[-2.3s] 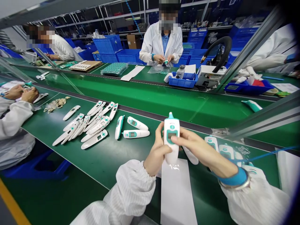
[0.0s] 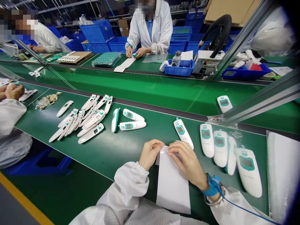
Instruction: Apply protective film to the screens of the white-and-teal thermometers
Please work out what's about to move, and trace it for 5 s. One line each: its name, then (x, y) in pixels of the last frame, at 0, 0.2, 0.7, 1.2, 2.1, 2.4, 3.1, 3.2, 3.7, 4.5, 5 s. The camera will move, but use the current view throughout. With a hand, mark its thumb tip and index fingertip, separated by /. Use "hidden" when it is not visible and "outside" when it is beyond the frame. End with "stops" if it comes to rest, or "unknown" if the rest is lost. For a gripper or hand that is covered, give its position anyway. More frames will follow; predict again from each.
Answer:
white-and-teal thermometer: (183, 134) (183, 134) (184, 122) (177, 130) (172, 133) (172, 134) (174, 134) (175, 134) (182, 136) (190, 99) (213, 102)
white film backing sheet: (172, 180) (175, 179) (175, 182) (175, 182) (175, 182) (175, 182) (175, 182) (175, 182) (175, 182) (175, 170) (174, 182)
small clear screen film: (165, 149) (172, 150) (205, 137) (189, 133) (175, 130) (174, 130) (176, 131) (176, 131) (178, 130) hidden hidden
left hand: (164, 145)/(164, 148) (168, 144)/(168, 144) (188, 132)/(183, 122) (191, 128)/(179, 125) (170, 127)/(169, 116) (169, 128)/(168, 116) (176, 131)/(171, 116) (179, 133)/(170, 116) (177, 136)/(174, 117) (165, 147)/(161, 133) (169, 157)/(160, 141)
right hand: (171, 154)/(169, 155) (178, 151)/(177, 152) (208, 137)/(212, 138) (189, 131)/(192, 130) (176, 127)/(180, 128) (177, 127)/(180, 128) (179, 128)/(182, 128) (179, 129)/(181, 129) (176, 129)/(172, 120) (185, 95)/(188, 94) (180, 130)/(179, 124)

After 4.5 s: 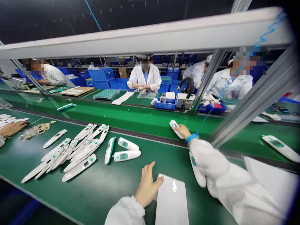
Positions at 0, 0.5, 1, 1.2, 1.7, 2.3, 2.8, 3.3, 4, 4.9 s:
white-and-teal thermometer: (177, 129) (284, 138) stops
white-and-teal thermometer: (197, 169) (197, 169) (197, 169) (197, 169) (197, 169) (197, 169) (197, 169) (197, 169) (197, 169) (206, 164)
white film backing sheet: (172, 201) (172, 218) (175, 211) (174, 214) (172, 214) (172, 215) (172, 214) (173, 215) (174, 209) (182, 212)
small clear screen film: hidden hidden hidden hidden hidden hidden hidden hidden (168, 183) (216, 189)
left hand: (161, 177)/(156, 162) (166, 190)/(155, 171) (169, 185)/(157, 166) (170, 186)/(159, 166) (167, 181)/(156, 167) (165, 182)/(155, 167) (166, 181)/(156, 168) (166, 180)/(157, 168) (168, 178)/(159, 168) (206, 163)/(194, 154)
right hand: (174, 125)/(175, 124) (172, 157)/(171, 151) (173, 189)/(170, 183) (170, 185)/(169, 185) (169, 186)/(168, 184) (168, 186)/(168, 185) (168, 186)/(168, 185) (169, 186)/(169, 186) (169, 186)/(169, 188) (220, 184)/(219, 185)

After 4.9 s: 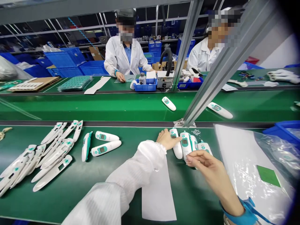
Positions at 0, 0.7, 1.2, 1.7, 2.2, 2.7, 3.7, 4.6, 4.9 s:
white-and-teal thermometer: (176, 143) (162, 140) (149, 108) (154, 107) stops
white-and-teal thermometer: (187, 146) (187, 146) (187, 146) (186, 147) (180, 140) (164, 149) (155, 149) (156, 154) (153, 154)
small clear screen film: (186, 161) (189, 147) (217, 155) (216, 151) (224, 156) (168, 143) (156, 145) (155, 146) (152, 146)
left hand: (181, 139)/(172, 132) (170, 135)/(165, 132) (149, 104)/(147, 105) (186, 132)/(177, 129) (192, 143)/(186, 137) (159, 133)/(165, 130) (150, 135)/(156, 129) (158, 157)/(157, 133) (155, 162)/(154, 134)
right hand: (188, 157)/(189, 157) (194, 144)/(196, 143) (223, 152)/(222, 152) (222, 147)/(223, 149) (228, 152)/(228, 152) (171, 142)/(174, 142) (158, 144)/(161, 145) (163, 137)/(162, 127) (155, 145)/(159, 127)

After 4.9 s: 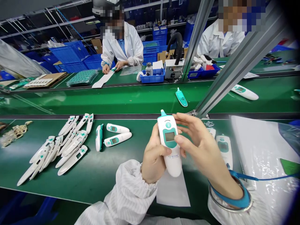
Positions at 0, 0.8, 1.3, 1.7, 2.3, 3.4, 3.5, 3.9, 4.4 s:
white-and-teal thermometer: (170, 144) (169, 137) (168, 141) (167, 142) (167, 143) (167, 143) (167, 143) (169, 145) (169, 146)
left hand: (174, 152)/(171, 124) (179, 149)/(167, 121) (176, 148)/(167, 122) (175, 150)/(166, 122) (177, 150)/(167, 121) (173, 140)/(167, 122) (174, 141)/(168, 123) (176, 145)/(170, 123) (174, 156)/(171, 126)
right hand: (173, 135)/(176, 116) (174, 139)/(178, 137) (177, 137)/(179, 140) (178, 137)/(181, 138) (173, 135)/(178, 135) (173, 136)/(178, 135) (174, 135)/(178, 134) (177, 134)/(181, 132) (181, 130)/(182, 121)

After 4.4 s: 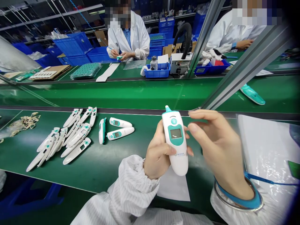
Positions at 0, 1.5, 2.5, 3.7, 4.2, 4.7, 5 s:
white-and-teal thermometer: (176, 141) (169, 132) (169, 131) (170, 138) (168, 138) (164, 137) (164, 136)
small clear screen film: (176, 134) (171, 132) (173, 134) (173, 132) (171, 132) stops
left hand: (179, 152)/(177, 121) (174, 136)/(162, 114) (178, 137)/(160, 114) (171, 142)/(169, 119) (171, 143)/(169, 120) (167, 143)/(166, 120) (169, 146)/(166, 118)
right hand: (187, 126)/(189, 116) (232, 121)/(229, 146) (186, 129)/(182, 139) (176, 134)/(180, 131) (177, 135)/(182, 124) (172, 130)/(177, 120) (172, 130)/(177, 120)

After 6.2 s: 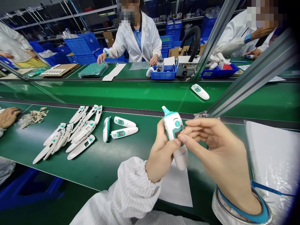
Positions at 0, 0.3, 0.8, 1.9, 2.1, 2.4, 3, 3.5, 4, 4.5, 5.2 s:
white-and-teal thermometer: (175, 138) (178, 143) (180, 144) (163, 105) (171, 95) (206, 98) stops
white film backing sheet: (175, 179) (175, 179) (175, 179) (175, 179) (175, 179) (168, 174) (167, 170) (165, 173) (165, 165) (166, 165) (162, 165)
left hand: (181, 137)/(175, 120) (185, 139)/(178, 120) (182, 150)/(179, 123) (151, 140)/(150, 128) (147, 152)/(148, 144) (165, 158)/(155, 143) (159, 153)/(154, 140) (168, 147)/(171, 147) (164, 146)/(159, 133) (162, 145)/(157, 136) (160, 147)/(164, 142)
right hand: (182, 135)/(187, 124) (185, 130)/(189, 121) (187, 130)/(193, 120) (169, 107)/(171, 106) (175, 96)/(177, 91) (174, 110)/(177, 103) (174, 151)/(174, 138) (172, 148)/(171, 145) (175, 141)/(174, 140) (169, 147)/(168, 146) (168, 145)/(166, 147)

